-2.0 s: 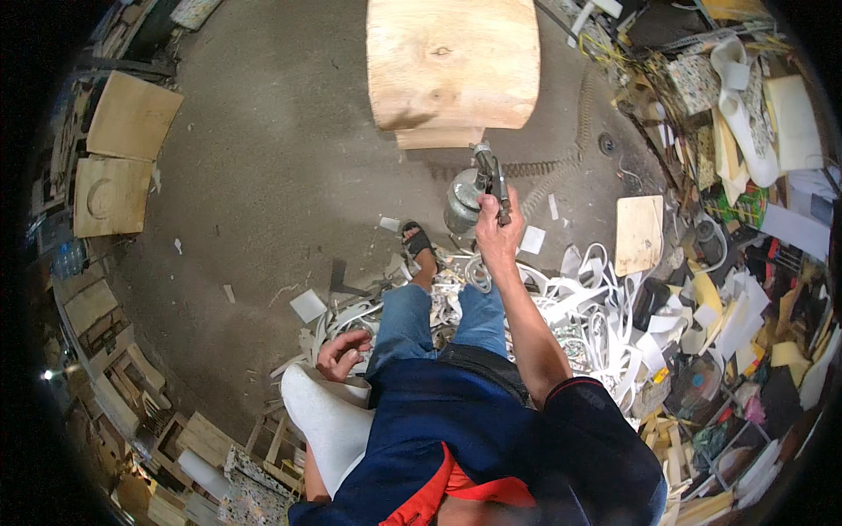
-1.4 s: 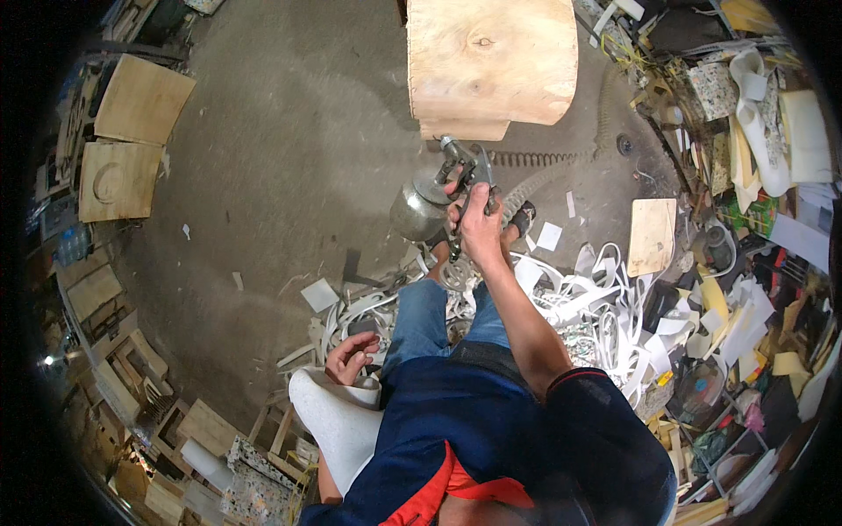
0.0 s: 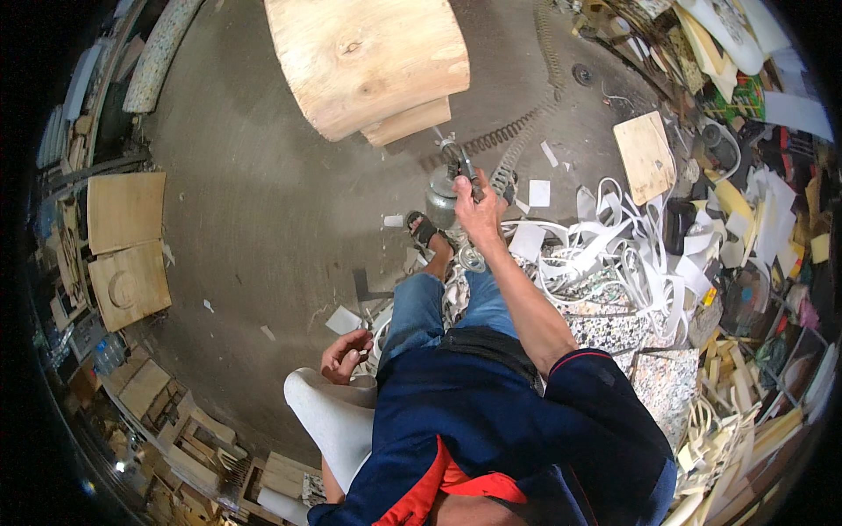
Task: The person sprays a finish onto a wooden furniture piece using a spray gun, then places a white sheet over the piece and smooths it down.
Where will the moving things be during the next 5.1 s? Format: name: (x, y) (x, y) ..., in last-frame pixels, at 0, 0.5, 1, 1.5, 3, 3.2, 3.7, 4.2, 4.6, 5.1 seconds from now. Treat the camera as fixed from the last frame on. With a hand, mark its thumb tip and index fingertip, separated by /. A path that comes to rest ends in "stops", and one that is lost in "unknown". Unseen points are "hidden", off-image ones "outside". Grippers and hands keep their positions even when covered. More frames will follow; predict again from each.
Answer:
metal spray gun: (446, 188) (474, 179) (495, 160) (458, 189) (650, 89) (636, 83) (617, 103) (622, 76) (622, 76) hidden
white foam sheet: (333, 421) (327, 412) (335, 412) (339, 407) (571, 152) (607, 135) (659, 84) (704, 128) (749, 212) (732, 268)
left hand: (354, 350)/(360, 330) (355, 339)/(362, 320) (355, 333)/(362, 312) (357, 325)/(364, 301) (567, 119)/(552, 140) (573, 111)/(567, 135) (603, 73)/(608, 101) (620, 70)/(647, 84) (801, 287)/(713, 188) (759, 322)/(723, 342)
right hand: (458, 178)/(462, 176) (521, 151)/(499, 155) (500, 144)/(509, 146) (464, 171)/(470, 167) (659, 102)/(659, 106) (639, 97)/(641, 101) (617, 116)/(618, 120) (620, 102)/(609, 102) (717, 167)/(673, 173) (664, 209)/(665, 212)

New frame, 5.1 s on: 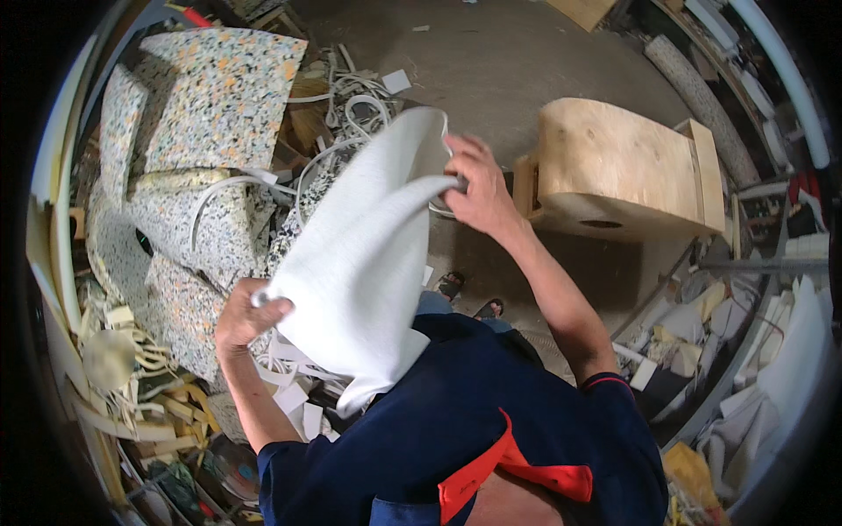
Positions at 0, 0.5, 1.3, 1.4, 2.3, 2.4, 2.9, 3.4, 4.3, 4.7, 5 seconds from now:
white foam sheet: (362, 270) (299, 262) (205, 239) (199, 236) (214, 284) (215, 285) (196, 303) (201, 314) (210, 300) (243, 273) (247, 257)
left hand: (283, 304)/(273, 278) (199, 288)/(191, 287) (171, 262)/(171, 254) (169, 262)/(169, 252) (181, 272)/(185, 279) (182, 279)/(189, 284) (146, 379)/(149, 376) (161, 362)/(137, 380) (144, 333)/(140, 323) (210, 254)/(179, 234) (168, 226)/(179, 214)
right hand: (450, 191)/(453, 181) (351, 110)/(346, 65) (244, 280)/(242, 235) (237, 276)/(235, 235) (212, 214)/(215, 210) (213, 199)/(216, 196) (243, 107)/(249, 103) (194, 163)/(193, 161) (286, 258)/(290, 254) (176, 260)/(178, 247) (234, 180)/(213, 115)

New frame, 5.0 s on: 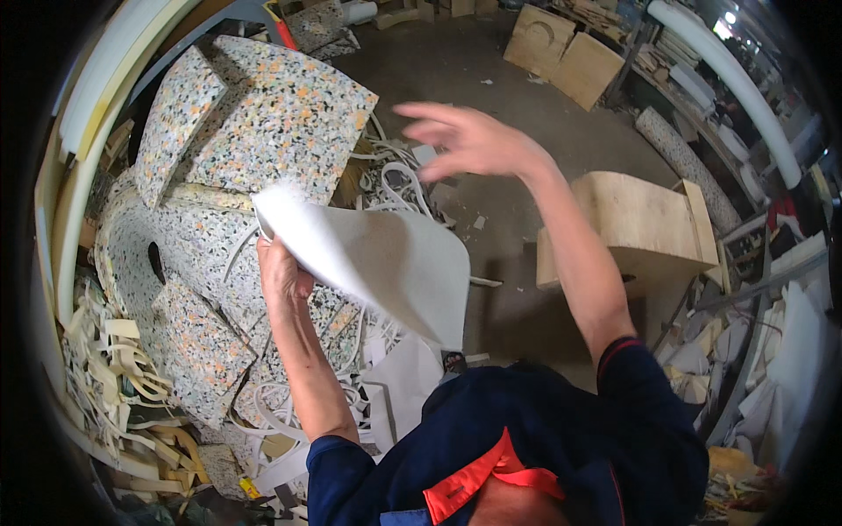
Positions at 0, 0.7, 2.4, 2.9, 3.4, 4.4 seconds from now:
white foam sheet: (382, 270) (340, 254) (492, 177) (801, 223) (749, 187) (730, 218)
left hand: (286, 217)/(296, 210) (267, 217)/(275, 211) (270, 81)/(255, 76) unknown
right hand: (426, 181)/(406, 117) (442, 244)/(455, 202) (624, 250)/(605, 268) (792, 250)/(787, 256) (765, 247)/(759, 238) (728, 260)/(726, 259)

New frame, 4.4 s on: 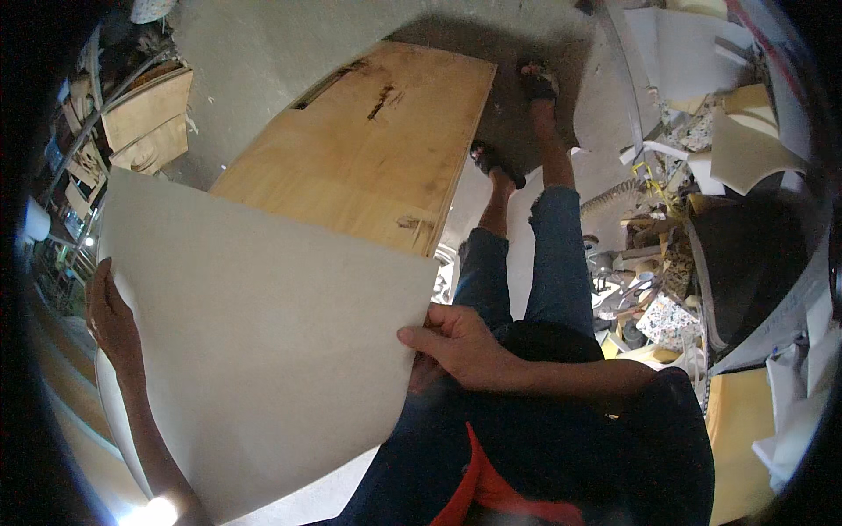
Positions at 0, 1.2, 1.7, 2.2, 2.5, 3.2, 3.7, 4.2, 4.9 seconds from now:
white foam sheet: (263, 342) (290, 280) (291, 281) (290, 283) (290, 280) (290, 276) (290, 272) (264, 278) (263, 289)
left hand: (107, 274)/(102, 259) (178, 197)/(155, 176) (185, 197)/(160, 177) (186, 197)/(161, 175) (187, 196)/(164, 174) (191, 196)/(168, 176) (201, 209)/(176, 187) (207, 206)/(185, 192) (212, 211)/(194, 207)
right hand: (403, 329)/(404, 339) (420, 256)/(425, 287) (420, 252)/(431, 283) (417, 255)/(427, 281) (417, 252)/(425, 279) (418, 250)/(434, 276) (411, 256)/(427, 226) (328, 277)/(321, 211) (314, 262)/(306, 204)

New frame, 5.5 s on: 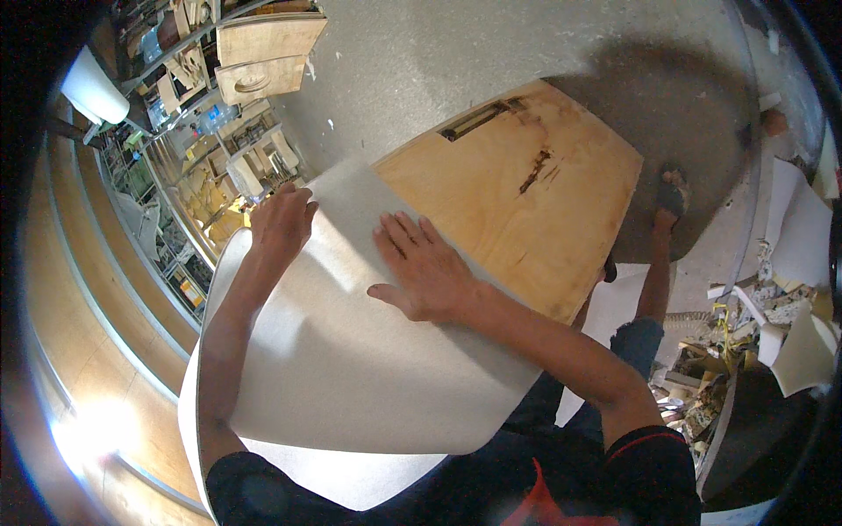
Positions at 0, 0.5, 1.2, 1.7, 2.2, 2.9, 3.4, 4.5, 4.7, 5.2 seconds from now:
white foam sheet: (355, 342) (353, 340) (380, 348) (408, 368) (390, 376) (366, 334) (393, 334) (364, 391) (348, 404) (387, 418)
left hand: (312, 206)/(303, 204) (307, 205)/(304, 204) (316, 209)/(310, 177) (415, 295)/(441, 254) (463, 384)/(496, 340) (492, 359)/(504, 311) (370, 189)/(357, 163) outside outside/(178, 481) (292, 449)/(261, 392)
right hand: (373, 289)/(385, 229) (340, 249)/(356, 200) (535, 311)/(530, 292) (463, 405)/(449, 433) (461, 426)/(452, 438) (474, 420)/(474, 434) (512, 413)/(510, 409) (454, 480)/(449, 461) (408, 493)/(409, 470) (428, 486)/(422, 478)

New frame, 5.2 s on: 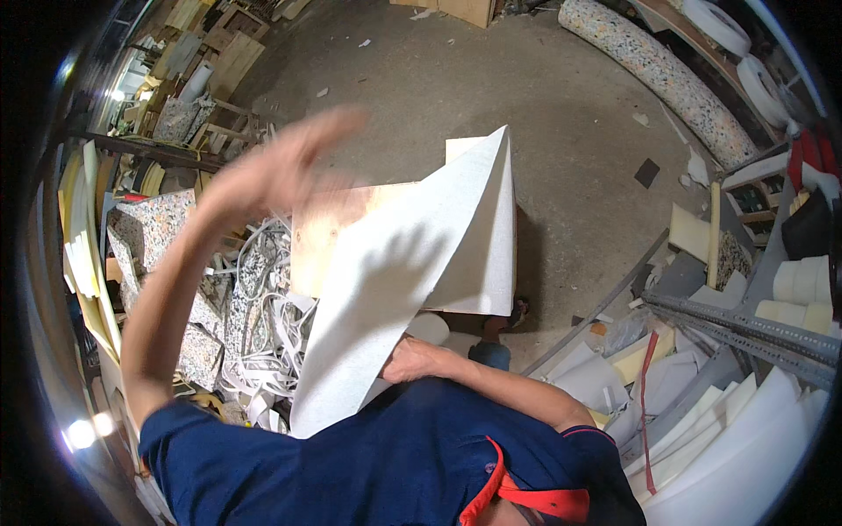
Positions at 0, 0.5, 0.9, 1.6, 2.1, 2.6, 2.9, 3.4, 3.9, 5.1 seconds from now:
white foam sheet: (401, 270) (351, 292) (318, 308) (281, 285) (269, 280) (277, 300) (254, 260) (210, 264) (188, 229) (298, 224)
left hand: (354, 206)/(352, 118) (328, 425)/(307, 402) (248, 381)/(256, 375) (154, 296)/(163, 285) (170, 276)/(183, 258) (204, 256)/(212, 254) (174, 217)/(189, 212) (191, 188)/(203, 186) (185, 118)/(199, 117) (252, 153)/(249, 157)
right hand: (367, 370)/(351, 361) (288, 309)/(290, 299) (324, 324)/(340, 320) (307, 335)/(316, 339) (301, 332)/(309, 332) (250, 352)/(251, 348) (200, 354)/(209, 322) (187, 314)/(198, 305) (137, 266)/(148, 273) (251, 268)/(251, 265)

